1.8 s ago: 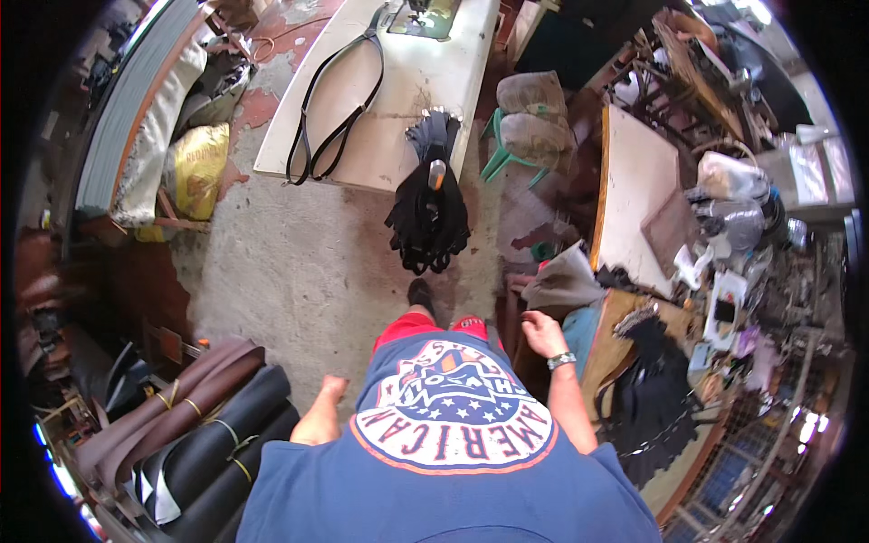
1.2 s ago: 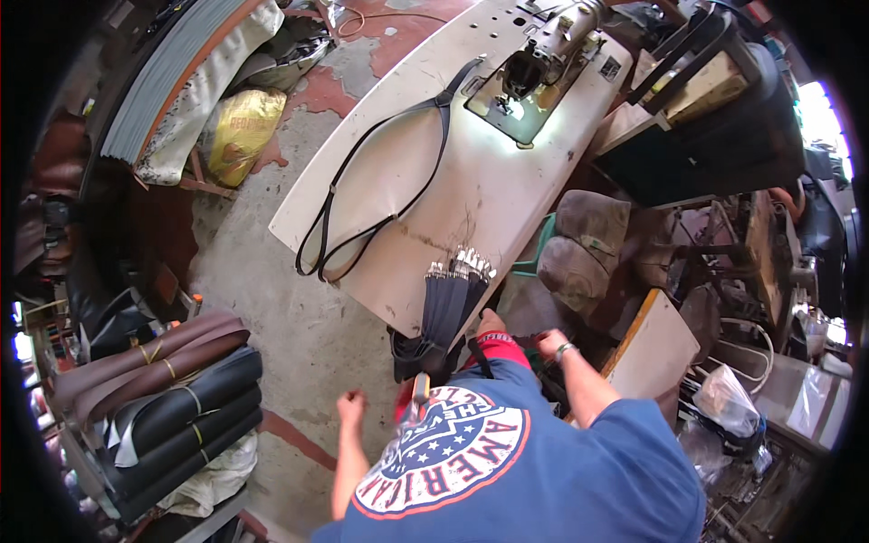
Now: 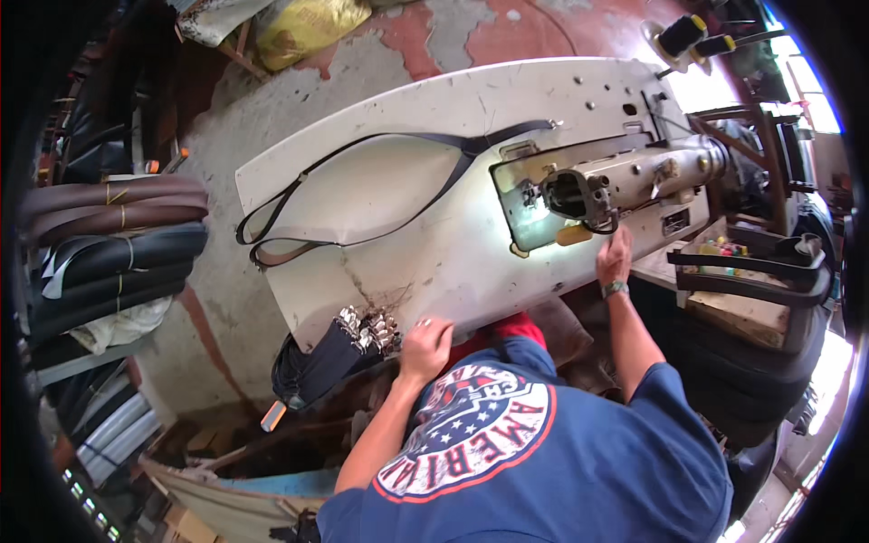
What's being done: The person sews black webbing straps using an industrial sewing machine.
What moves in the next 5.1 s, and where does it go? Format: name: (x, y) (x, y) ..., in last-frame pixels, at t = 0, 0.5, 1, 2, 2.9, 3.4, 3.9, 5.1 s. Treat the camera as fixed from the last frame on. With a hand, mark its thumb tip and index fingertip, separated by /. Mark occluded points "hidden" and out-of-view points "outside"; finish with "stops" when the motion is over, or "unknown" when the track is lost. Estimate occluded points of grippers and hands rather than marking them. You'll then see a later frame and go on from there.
black Y-shaped suspender strap: hidden hidden hidden hidden outside outside (436, 499) (571, 344)
left hand: (448, 330)/(449, 326) (459, 312)/(458, 307) (455, 294)/(450, 294) (301, 529)/(300, 529) outside unknown
right hand: (607, 245)/(611, 226) (609, 245)/(614, 224) (610, 223)/(607, 202) (603, 220)/(606, 206) (607, 195)/(608, 185) (609, 205)/(608, 193) (596, 219)/(598, 207) (589, 347)/(574, 329)

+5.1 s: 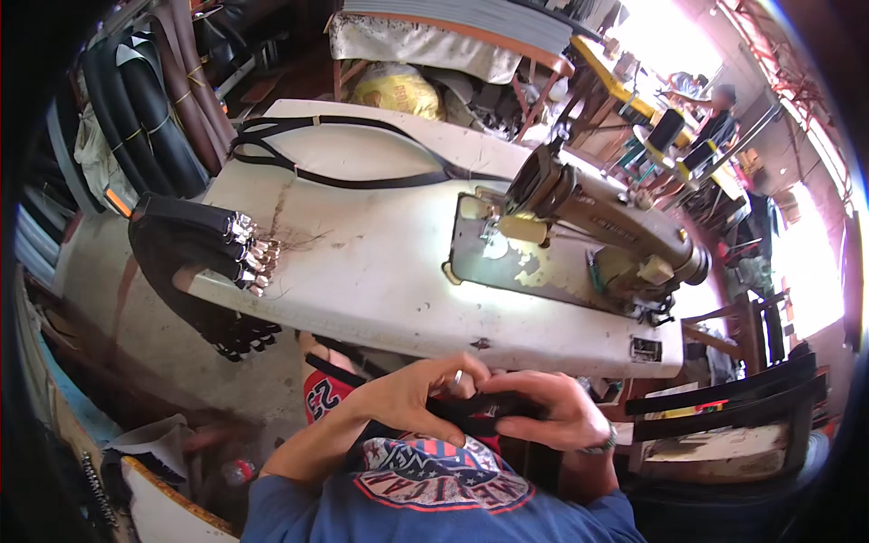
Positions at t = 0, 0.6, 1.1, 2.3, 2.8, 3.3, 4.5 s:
black Y-shaped suspender strap: (478, 407) (468, 372) (361, 210) (407, 189) (411, 185) (416, 185) (419, 184)
left hand: (473, 432)/(484, 389) (342, 367)/(356, 328) (215, 195)/(230, 181) (469, 268)/(473, 242) (476, 260)/(474, 236) (475, 260)/(461, 241) (483, 255)/(478, 226)
right hand: (507, 427)/(490, 384) (657, 395)/(654, 349) (481, 289)/(481, 253) (509, 283)/(520, 272) (506, 272)/(510, 269) (503, 263)/(509, 248) (584, 307)/(578, 282)

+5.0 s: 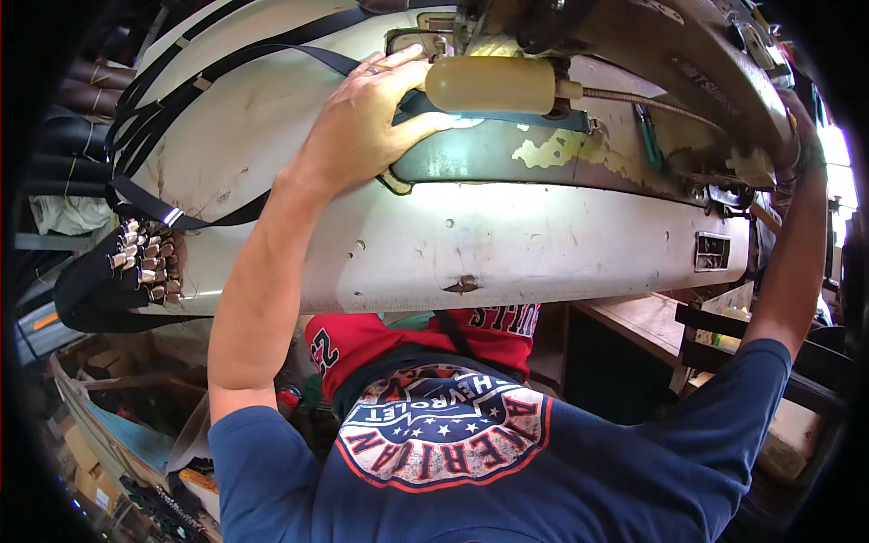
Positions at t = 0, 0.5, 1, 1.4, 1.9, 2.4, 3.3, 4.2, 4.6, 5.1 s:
black Y-shaped suspender strap: (312, 53) (366, 11) (325, 40) (330, 40) (328, 39) (324, 39) (315, 31) (305, 34) (293, 34) (284, 54)
sewing machine handwheel: (793, 143) (813, 185) (808, 178) (805, 176) (804, 177) (802, 169) (804, 177) stops
left hand: (459, 121)/(447, 73) (509, 110)/(487, 70) (460, 122)/(445, 75) (447, 123)/(447, 77) (443, 121)/(445, 87) (439, 117)/(437, 81) (443, 113)/(440, 90) (444, 110)/(438, 74) (434, 99)/(432, 73) (426, 98)/(428, 69)
right hand: (812, 128)/(805, 121) (827, 165)/(820, 156) (814, 153)/(806, 142) (801, 156)/(797, 144) (795, 157)/(802, 142) (803, 153)/(795, 143) (504, 126)/(515, 94) (508, 127)/(509, 93) (523, 124)/(522, 92) (544, 156)/(554, 119)

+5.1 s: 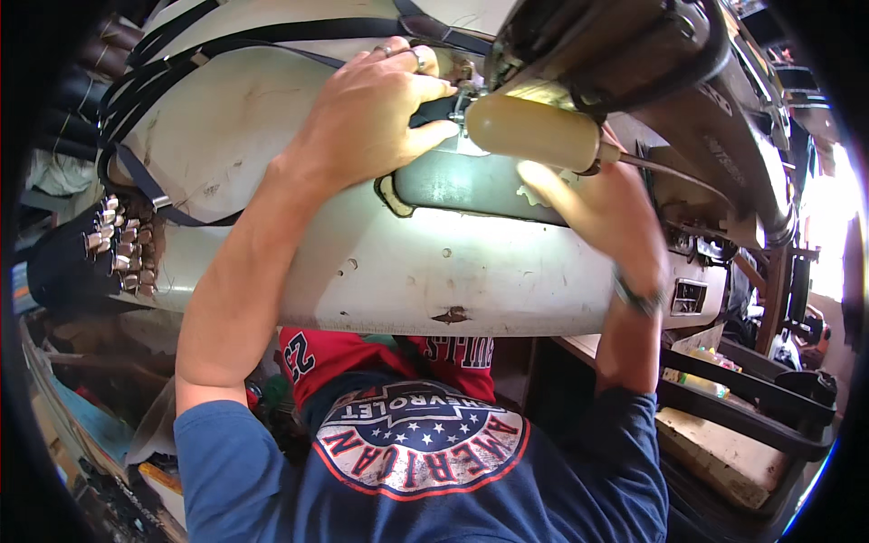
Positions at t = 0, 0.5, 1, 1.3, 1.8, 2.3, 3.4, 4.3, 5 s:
black Y-shaped suspender strap: (183, 22) (183, 22) (183, 22) (183, 22) (183, 22) outside outside outside hidden
black Y-shaped suspender strap: (301, 52) (309, 48) (312, 48) (308, 55) (307, 54) (358, 163) stops
green thread snips: (653, 190) (653, 190) (653, 190) (653, 190) (653, 190) (653, 190) (493, 51) (626, 178) hidden
left hand: (432, 118)/(438, 90) (446, 126)/(448, 91) (449, 129)/(450, 96) (450, 128)/(449, 93) (440, 125)/(442, 96) (418, 45)/(442, 32) (439, 32)/outside outside (330, 71)/outside
right hand: (537, 189)/(551, 153) (789, 200)/(791, 180) (794, 193)/(789, 185) (779, 209)/(776, 187) (789, 206)/(787, 198) (759, 255)/(767, 244) (543, 69)/(536, 63) (610, 182)/(619, 160) (275, 70)/outside

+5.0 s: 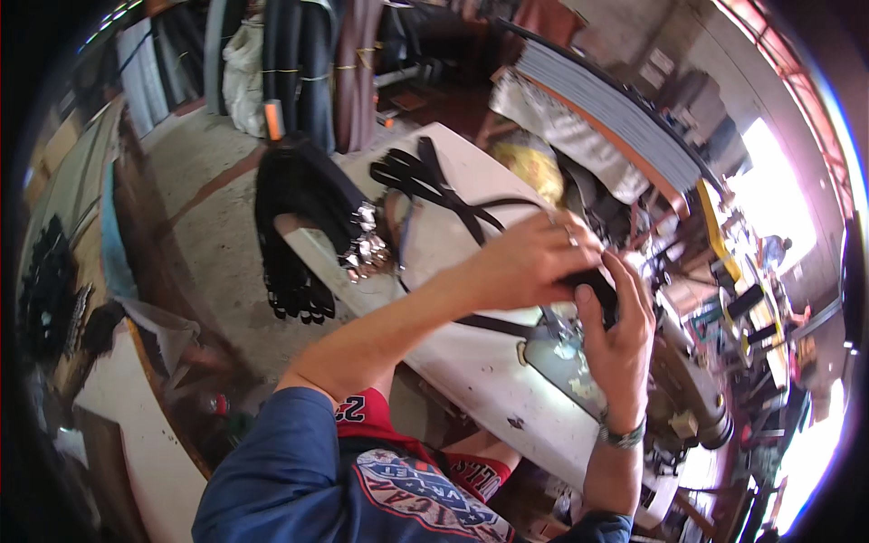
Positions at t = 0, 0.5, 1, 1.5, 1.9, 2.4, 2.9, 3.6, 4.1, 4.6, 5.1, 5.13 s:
black Y-shaped suspender strap: (530, 206) (570, 199) outside (339, 28) (321, 161) (308, 154) (312, 163) stops
black Y-shaped suspender strap: (489, 323) (489, 323) (489, 323) (489, 323) (489, 323) (489, 323) (489, 323) (470, 321) (506, 340) (518, 336) (495, 329) (495, 331)
left hand: (576, 297)/(597, 260) (548, 227)/(561, 195) outside (249, 31)/(252, 24) (276, 200)/(278, 197) (250, 223)/(257, 197) (237, 226)/(237, 213) (439, 333)/(431, 316) (448, 433)/(448, 409) (445, 493)/(458, 473) (525, 321)/(548, 315) (525, 322)/(547, 316)
right hand: (586, 296)/(600, 279) (636, 231)/(621, 245) (693, 169)/(658, 151) (357, 47)/(355, 66) (316, 136)/(318, 149) (336, 196)/(348, 167) (468, 368)/(472, 340) (592, 413)/(620, 404) (589, 415)/(620, 408) (583, 406)/(608, 393) (556, 386)/(575, 369) (557, 384)/(576, 368)

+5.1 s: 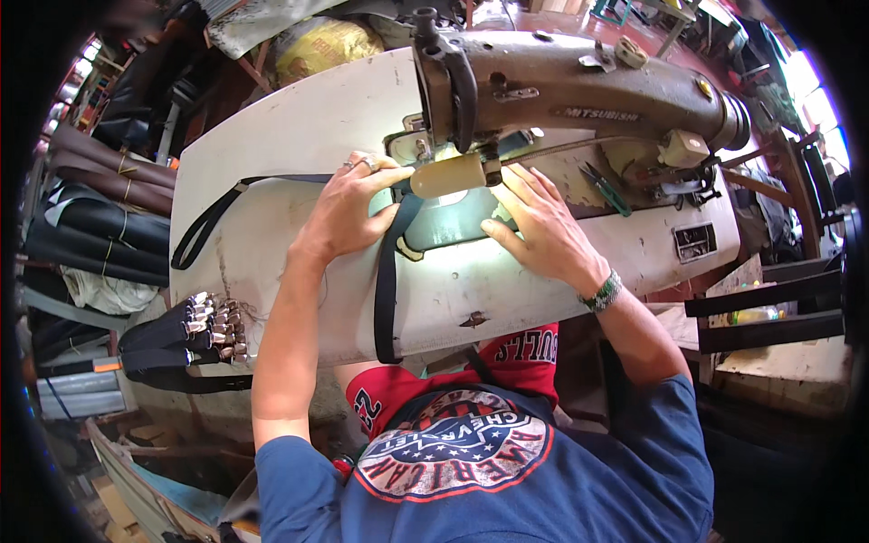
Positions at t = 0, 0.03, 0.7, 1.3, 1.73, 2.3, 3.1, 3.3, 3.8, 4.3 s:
black Y-shaped suspender strap: (399, 217) (401, 218) (443, 218) (449, 219) (448, 221) (447, 219) (451, 217) (454, 220) (458, 219) (462, 218)
left hand: (392, 202)/(406, 172) (393, 205)/(406, 174) (425, 223)/(409, 206) (428, 219)/(415, 206) (423, 218)/(408, 208) (422, 215)/(411, 200) (421, 205)/(412, 188) stops
right hand: (491, 226)/(495, 186) (490, 224)/(495, 186) (489, 211)/(484, 184) (481, 215)/(468, 195) (480, 217)/(464, 198) (479, 218)/(463, 199) (483, 218)/(465, 200) (485, 219)/(467, 202) (485, 219)/(473, 203) (486, 219)/(476, 206)

